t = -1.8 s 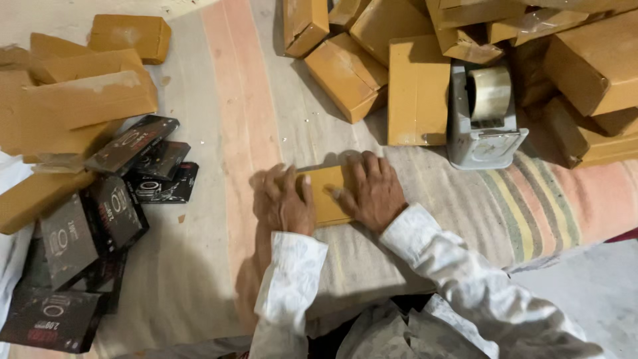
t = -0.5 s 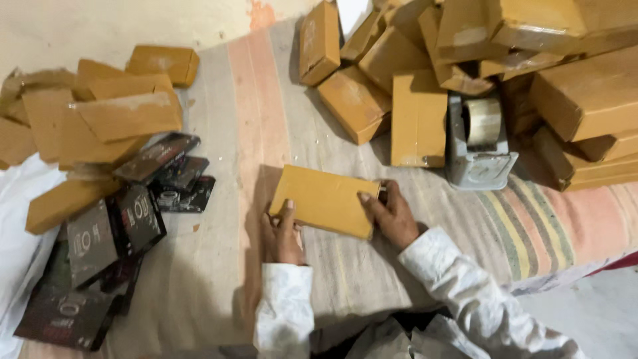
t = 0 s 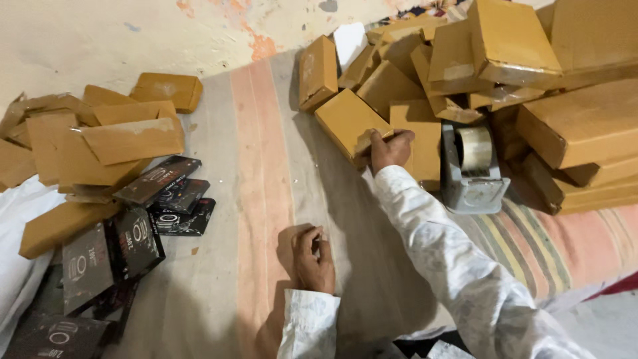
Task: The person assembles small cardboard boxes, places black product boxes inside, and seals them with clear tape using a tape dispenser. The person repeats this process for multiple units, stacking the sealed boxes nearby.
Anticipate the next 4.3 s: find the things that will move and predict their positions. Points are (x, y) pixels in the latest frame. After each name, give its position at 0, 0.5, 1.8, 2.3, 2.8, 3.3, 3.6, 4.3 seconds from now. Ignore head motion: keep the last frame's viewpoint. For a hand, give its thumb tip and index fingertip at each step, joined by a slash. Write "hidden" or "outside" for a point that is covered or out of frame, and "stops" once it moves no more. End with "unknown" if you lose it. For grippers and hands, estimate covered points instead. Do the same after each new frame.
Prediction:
brown cardboard box with white interior: (133, 141) (133, 141) (128, 131) (168, 121) (301, 208) (302, 199) (300, 203) (322, 219)
black ULTRA smartwatch box: (183, 220) (183, 220) (183, 220) (183, 220) (183, 220) (192, 210) (202, 209) (232, 211)
left hand: (324, 235)/(321, 226) (328, 235)/(327, 229) (180, 134)/(167, 108) (189, 146)/(188, 137) (345, 250)/(337, 236) (195, 206)/(173, 229) (218, 206)/(208, 207) (330, 251)/(305, 216)
right hand: (375, 129)/(396, 132) (375, 130)/(391, 130) (313, 214)/(313, 209) (317, 206)/(315, 201) (377, 195)/(368, 196) (355, 209)/(354, 190) (359, 206)/(355, 188) (354, 231)/(361, 204)

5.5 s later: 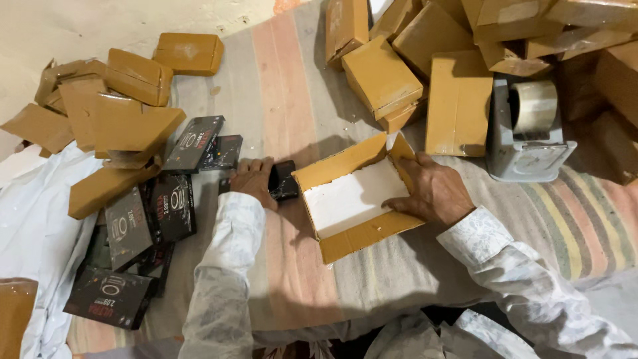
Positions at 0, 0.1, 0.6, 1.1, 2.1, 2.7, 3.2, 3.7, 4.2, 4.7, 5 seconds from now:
brown cardboard box with white interior: (357, 197) (356, 195) (368, 200) (359, 194) (350, 190) (351, 197) (354, 197) (358, 185) (347, 189) (354, 193) (354, 193)
black ULTRA smartwatch box: (263, 182) (258, 182) (330, 156) (362, 189) (355, 192) (348, 184) hidden hidden hidden (348, 187) (348, 187)
left hand: (271, 208)/(269, 160) (269, 208)/(257, 161) (362, 201)/(312, 136) (370, 217)/(371, 165) (336, 226)/(315, 201) (342, 202)/(307, 165) (358, 201)/(347, 182) (423, 207)/(384, 159) (427, 195)/(385, 170) (511, 166)/(498, 160) (514, 166)/(499, 164)
right hand: (391, 206)/(401, 158) (396, 194)/(403, 162) (410, 184)/(400, 158) (411, 179)/(403, 158) (392, 208)/(393, 190) (377, 181)/(383, 137) (389, 171)/(392, 166) (445, 218)/(448, 212) (539, 129)/(562, 120) (548, 125)/(565, 115) (559, 138)/(585, 125)

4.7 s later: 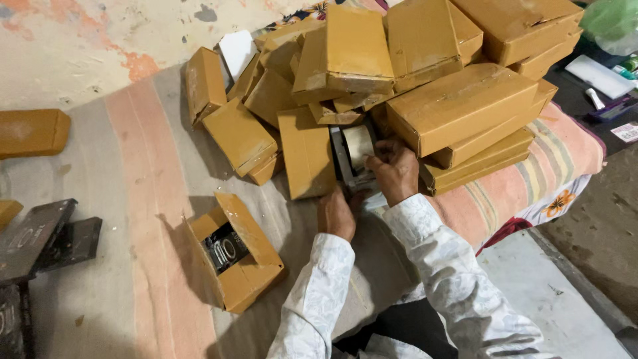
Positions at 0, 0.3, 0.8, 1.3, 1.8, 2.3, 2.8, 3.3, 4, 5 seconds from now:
brown cardboard box with white interior: (231, 252) (231, 252) (231, 252) (231, 252) (231, 252) (231, 252) (231, 252) (238, 247) (247, 255) (262, 257)
black ULTRA smartwatch box: (225, 248) (225, 248) (225, 248) (225, 248) (225, 248) (225, 248) (225, 248) (240, 239) hidden hidden
left hand: (358, 192)/(349, 188) (361, 190)/(352, 190) (360, 190)/(349, 190) (340, 186)/(349, 185) (357, 186)/(350, 185) (360, 191)/(348, 192) (334, 253)/(319, 253) (237, 254)/(232, 247) (205, 229)/(198, 219) (235, 248)/(210, 228)
right hand: (368, 157)/(378, 148) (376, 166)/(388, 155) (380, 183)/(380, 184) (383, 181)/(386, 188) (380, 187)/(380, 190) (373, 192)/(375, 199) (391, 246)/(388, 247) (305, 228)/(310, 239) (246, 232)/(251, 240) (252, 248)/(269, 237)

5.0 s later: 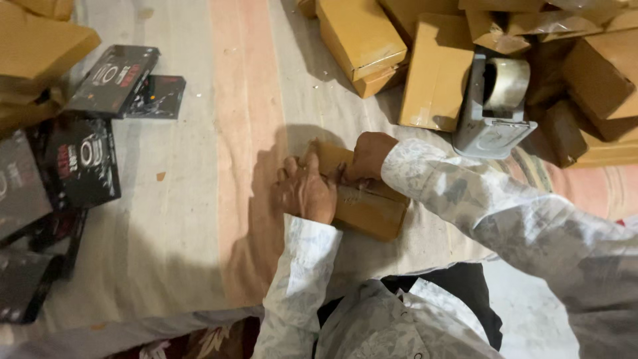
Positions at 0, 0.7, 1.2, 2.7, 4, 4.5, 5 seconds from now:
brown cardboard box with white interior: (354, 191) (359, 189) (355, 182) (366, 191) (359, 188) (374, 219) (364, 195)
left hand: (333, 173)/(311, 142) (333, 173)/(313, 138) (297, 159)/(297, 161) (399, 226)/(355, 160) (357, 143)/(343, 169) (369, 244)/(345, 189) (366, 251)/(338, 198)
right hand: (348, 179)/(366, 173) (326, 249)/(339, 168) (354, 245)/(327, 177) (371, 186)/(377, 149) (361, 149)/(383, 156) (390, 206)/(391, 171) (402, 233)/(414, 191)

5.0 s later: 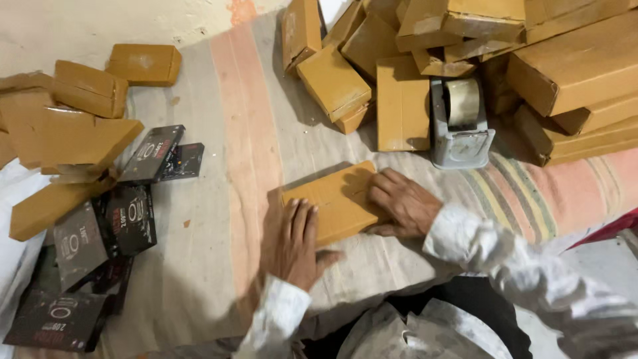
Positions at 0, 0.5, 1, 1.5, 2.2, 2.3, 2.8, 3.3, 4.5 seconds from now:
brown cardboard box with white interior: (334, 204) (333, 200) (331, 202) (337, 204) (340, 201) (340, 196) (332, 193) stops
left hand: (341, 251)/(310, 209) (317, 180)/(312, 178) (284, 201)/(287, 191) (323, 232)/(315, 234) (351, 173)/(337, 140) (340, 162)/(324, 142) (329, 179)/(299, 168) (337, 232)/(311, 184) (320, 170)/(296, 158)
right hand: (367, 232)/(370, 195) (316, 178)/(327, 179) (359, 177)/(365, 162) (327, 158)/(336, 136) (371, 193)/(371, 175) (364, 179)/(364, 169) (336, 172)/(343, 153) (346, 231)/(340, 167) (328, 173)/(344, 159)

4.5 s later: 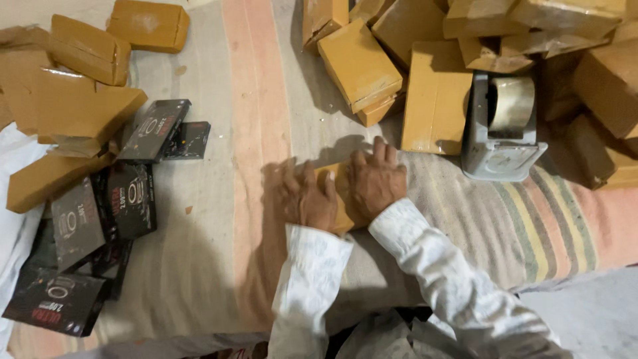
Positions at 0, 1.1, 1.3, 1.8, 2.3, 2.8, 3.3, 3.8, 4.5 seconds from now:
brown cardboard box with white interior: (341, 196) (350, 191) (348, 190) (348, 184) (350, 183) (350, 189) (345, 189) (341, 192) (339, 195)
left hand: (331, 170)/(306, 154) (332, 173)/(309, 166) (338, 175)/(307, 166) (336, 173)/(312, 162) (346, 168)/(321, 155) (325, 159)/(321, 165) (324, 160)/(314, 161) (301, 212)/(292, 191) (322, 191)/(304, 170)
right hand: (340, 174)/(360, 157) (362, 166)/(371, 146) (350, 175)/(370, 148) (350, 171)/(372, 145) (363, 161)/(371, 147) (369, 158)/(373, 153) (349, 156)/(364, 144) (376, 190)/(381, 152) (348, 190)/(363, 156)

